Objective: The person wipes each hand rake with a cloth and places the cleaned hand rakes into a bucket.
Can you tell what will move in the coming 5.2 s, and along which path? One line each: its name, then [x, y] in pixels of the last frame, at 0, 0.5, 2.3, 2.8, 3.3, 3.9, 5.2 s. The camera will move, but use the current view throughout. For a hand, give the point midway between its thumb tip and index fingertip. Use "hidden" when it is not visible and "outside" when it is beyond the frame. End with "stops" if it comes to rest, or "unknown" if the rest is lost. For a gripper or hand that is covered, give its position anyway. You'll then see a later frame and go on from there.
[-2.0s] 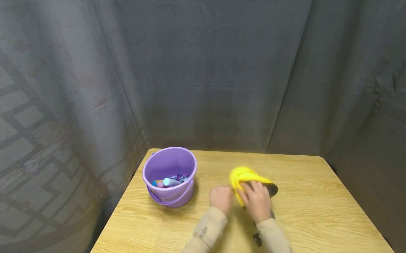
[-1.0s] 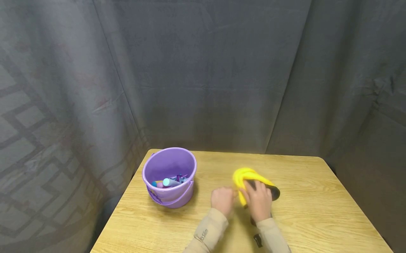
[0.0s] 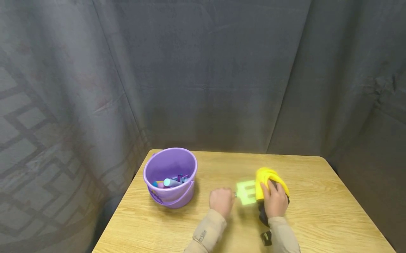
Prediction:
yellow and black cloth: [270, 181] [274, 185] hidden [244, 207] [249, 206] [257, 203] [274, 194]
right hand: [269, 185] [278, 186] unknown

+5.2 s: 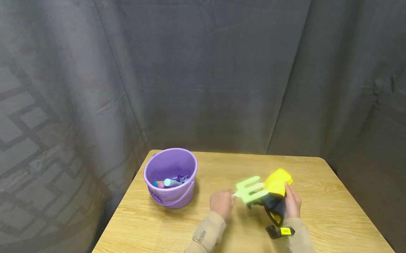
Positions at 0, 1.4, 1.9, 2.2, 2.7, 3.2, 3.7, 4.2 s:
yellow and black cloth: [274, 195] hidden hidden hidden [257, 204] [265, 202] [271, 199] [284, 195]

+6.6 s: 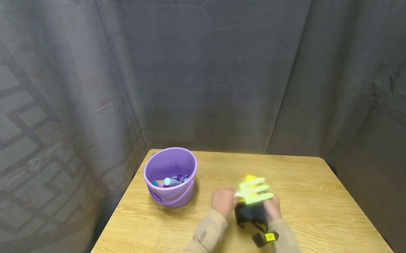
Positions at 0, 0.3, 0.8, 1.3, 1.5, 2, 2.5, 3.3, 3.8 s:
light green hand rake with wooden handle: [246, 193] [245, 193] [244, 195] [241, 197] [239, 197] [233, 192] [225, 186] [212, 176] [196, 165]
yellow and black cloth: hidden [259, 204] [267, 202] [274, 201] [272, 204] [265, 207] [262, 212] stops
left hand: [239, 200] [239, 201] [237, 203] [232, 204] [229, 204] [222, 199] [214, 194] [202, 189] [189, 180]

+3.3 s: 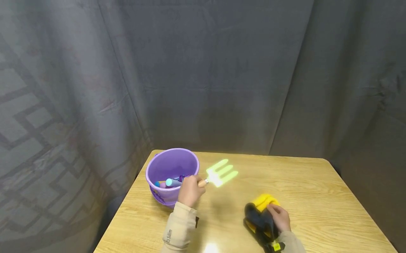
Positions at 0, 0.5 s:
light green hand rake with wooden handle: [214, 177] [198, 166]
left hand: [203, 189] [191, 181]

